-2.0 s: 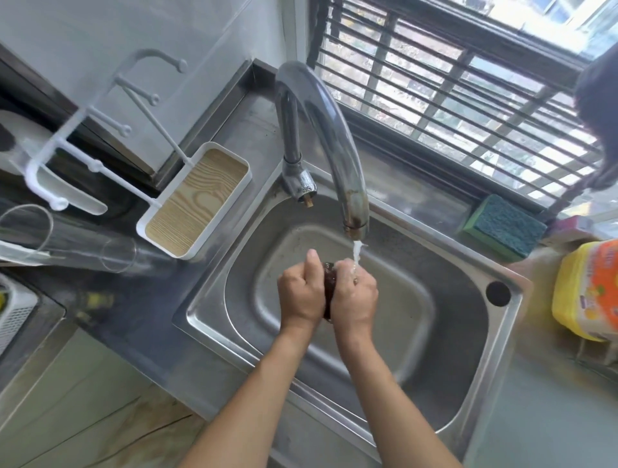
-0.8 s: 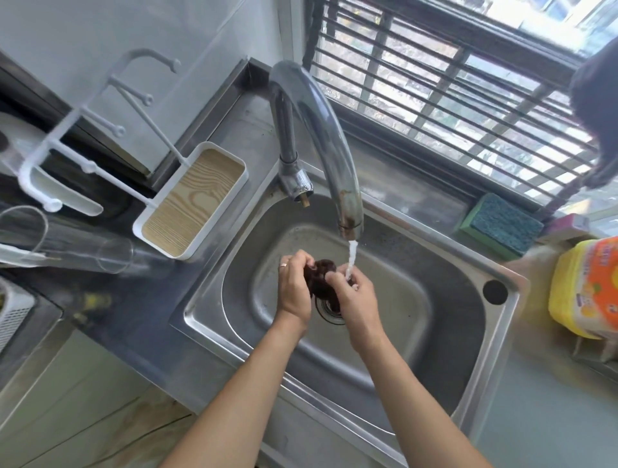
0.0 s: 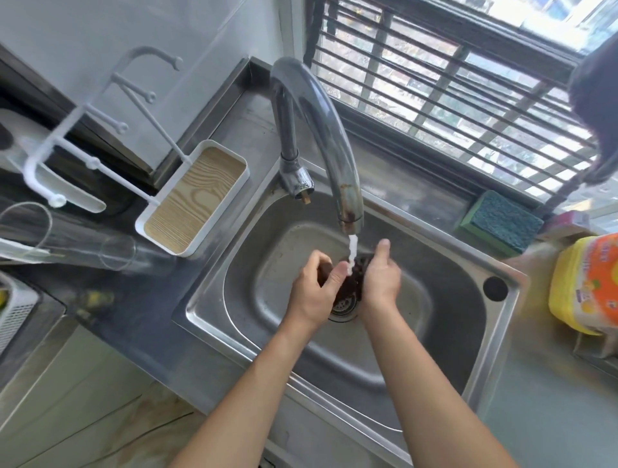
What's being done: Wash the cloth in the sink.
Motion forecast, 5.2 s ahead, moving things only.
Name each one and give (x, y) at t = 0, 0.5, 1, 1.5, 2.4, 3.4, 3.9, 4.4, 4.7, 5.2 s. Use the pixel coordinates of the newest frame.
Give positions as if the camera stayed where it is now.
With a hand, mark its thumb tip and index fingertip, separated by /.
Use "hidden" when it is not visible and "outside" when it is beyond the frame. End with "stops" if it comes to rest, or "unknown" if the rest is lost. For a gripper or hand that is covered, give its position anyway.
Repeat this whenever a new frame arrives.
dark brown cloth: (350, 281) (337, 295) (345, 299) (346, 270) (330, 302) (333, 282) (333, 282) (336, 283) (342, 282) (351, 275)
left hand: (344, 264)/(333, 274) (338, 257)/(340, 288) (347, 262)/(340, 290) (331, 244)/(328, 254) (326, 243)/(334, 276) (305, 181)/(304, 198) unknown
right hand: (380, 235)/(359, 260) (353, 250)/(348, 277) (364, 252)/(354, 272) (373, 243)/(359, 258) (341, 263)/(339, 290) (328, 252)/(337, 250) (333, 256)/(340, 250) (335, 270)/(344, 254) (350, 243)/(348, 241) (383, 241)/(373, 239)

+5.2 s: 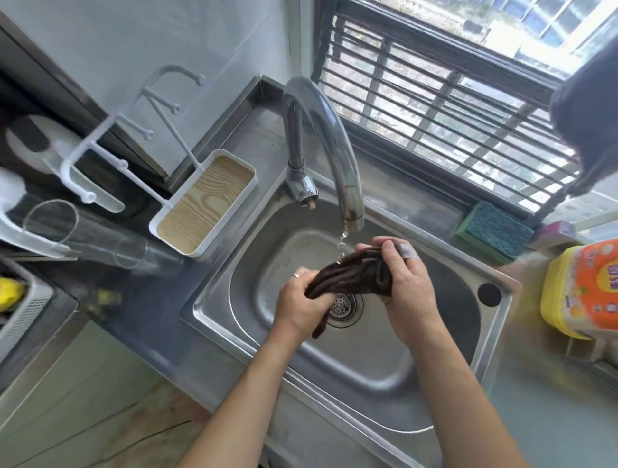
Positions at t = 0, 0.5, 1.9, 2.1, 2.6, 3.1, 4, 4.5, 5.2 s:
dark brown cloth: (351, 277) (338, 271) (342, 258) (334, 248) (326, 252) (344, 270) (328, 269) (336, 280) (323, 284)
left hand: (335, 290)/(332, 284) (337, 279)/(343, 263) (320, 248)/(322, 237) (313, 244)/(318, 235) (313, 250)/(316, 240) (324, 256)/(330, 248) (317, 274)/(312, 272) (346, 301)/(337, 296) (303, 274)/(307, 272)
right hand: (382, 245)/(373, 243) (339, 303)/(334, 248) (366, 239)/(353, 243) (351, 232)/(339, 231) (337, 232)/(328, 231) (358, 227)/(338, 247) (327, 267)/(329, 259) (343, 275)/(352, 269) (318, 318)/(338, 311)

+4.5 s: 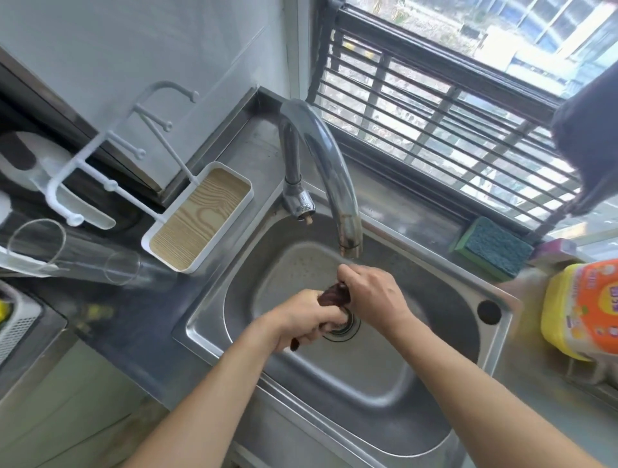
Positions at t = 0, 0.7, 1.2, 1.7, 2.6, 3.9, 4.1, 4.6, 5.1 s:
dark brown cloth: (333, 297) (320, 301) (317, 296) (327, 295) (311, 305) (313, 294) (324, 294) (307, 306) (322, 297)
left hand: (343, 320)/(334, 314) (299, 290)/(303, 288) (322, 313)/(313, 320) (333, 312)/(323, 314) (293, 300)/(296, 294) (296, 306)/(298, 281) (312, 295)/(304, 266) (292, 303)/(291, 304) (327, 319)/(319, 317)
right hand: (340, 290)/(350, 285) (314, 337)/(335, 330) (325, 286)/(329, 283) (336, 292)/(343, 289) (310, 322)/(320, 315) (319, 308)/(323, 308) (329, 296)/(314, 306) (316, 311)/(321, 307) (335, 299)/(337, 288)

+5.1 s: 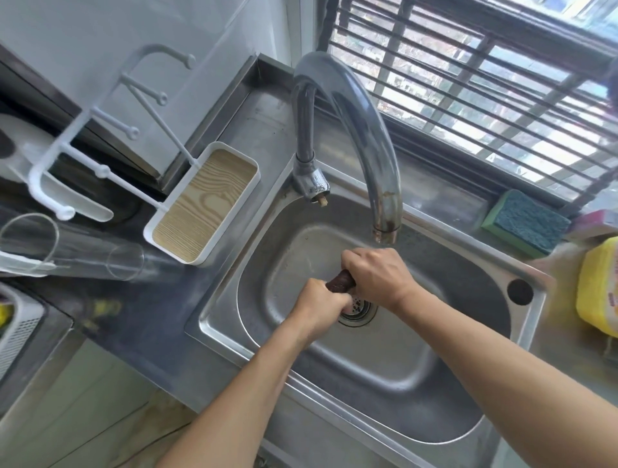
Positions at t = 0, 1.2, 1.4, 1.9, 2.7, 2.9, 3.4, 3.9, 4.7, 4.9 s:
dark brown cloth: (341, 283) (339, 268) (344, 269) (358, 281) (353, 255) (353, 266) (359, 269) (351, 265) (399, 284) (396, 281)
left hand: (347, 306)/(340, 304) (319, 269)/(319, 247) (351, 271)/(338, 251) (329, 281)/(305, 280) (324, 240)/(329, 259) (347, 242)/(331, 253) (323, 274)/(339, 275) (286, 230)/(304, 240) (339, 302)/(350, 304) (339, 294)/(349, 317)
right hand: (353, 284)/(356, 273) (357, 268)/(360, 269) (365, 270)/(362, 271) (376, 266)/(373, 260) (378, 242)/(371, 243) (355, 251)/(359, 241) (393, 251)/(373, 242) (404, 232)/(385, 247) (431, 240)/(431, 222) (440, 245)/(442, 208)

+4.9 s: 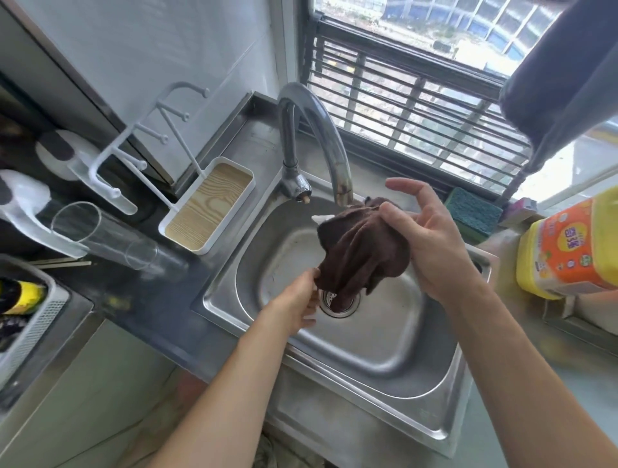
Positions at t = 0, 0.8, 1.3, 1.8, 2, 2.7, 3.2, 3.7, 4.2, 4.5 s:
dark brown cloth: (362, 251) (343, 267) (344, 285) (328, 266) (326, 265) (337, 276) (340, 267) (326, 261) (323, 257) (320, 279)
left hand: (321, 274)/(330, 292) (280, 234)/(288, 249) (289, 294)/(292, 297) (277, 246)/(270, 244) (279, 247)/(268, 247) (282, 263)/(283, 257) (353, 287)/(345, 264) (311, 256)/(323, 254) (288, 226)/(286, 245) (320, 260)/(283, 241)
right hand: (383, 209)/(386, 186) (405, 251)/(397, 239) (402, 255)/(389, 239) (386, 262)/(368, 252) (395, 262)/(380, 252) (389, 284)/(403, 291) (341, 264)/(324, 272) (346, 280)/(335, 259) (348, 249)/(355, 248) (333, 265)/(349, 248)

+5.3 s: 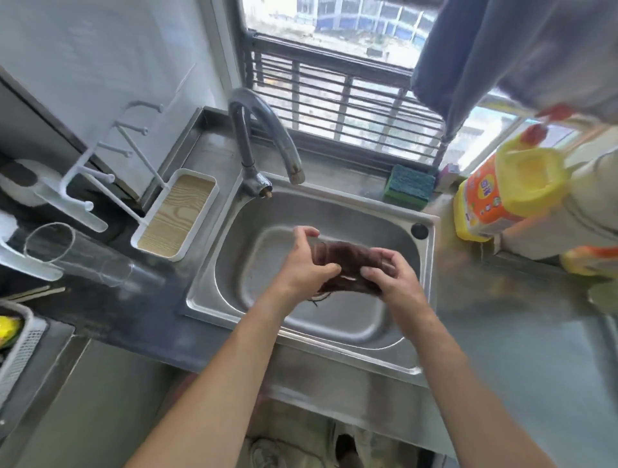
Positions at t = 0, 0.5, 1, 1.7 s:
dark brown cloth: (348, 266) (474, 271) (472, 277) (463, 275)
left hand: (339, 266)/(320, 235) (459, 272)/(452, 246) (435, 262)/(433, 255) (444, 279)/(445, 265)
right hand: (359, 272)/(367, 256) (486, 277)/(503, 271) (496, 286)/(503, 288) (475, 282)/(483, 278)

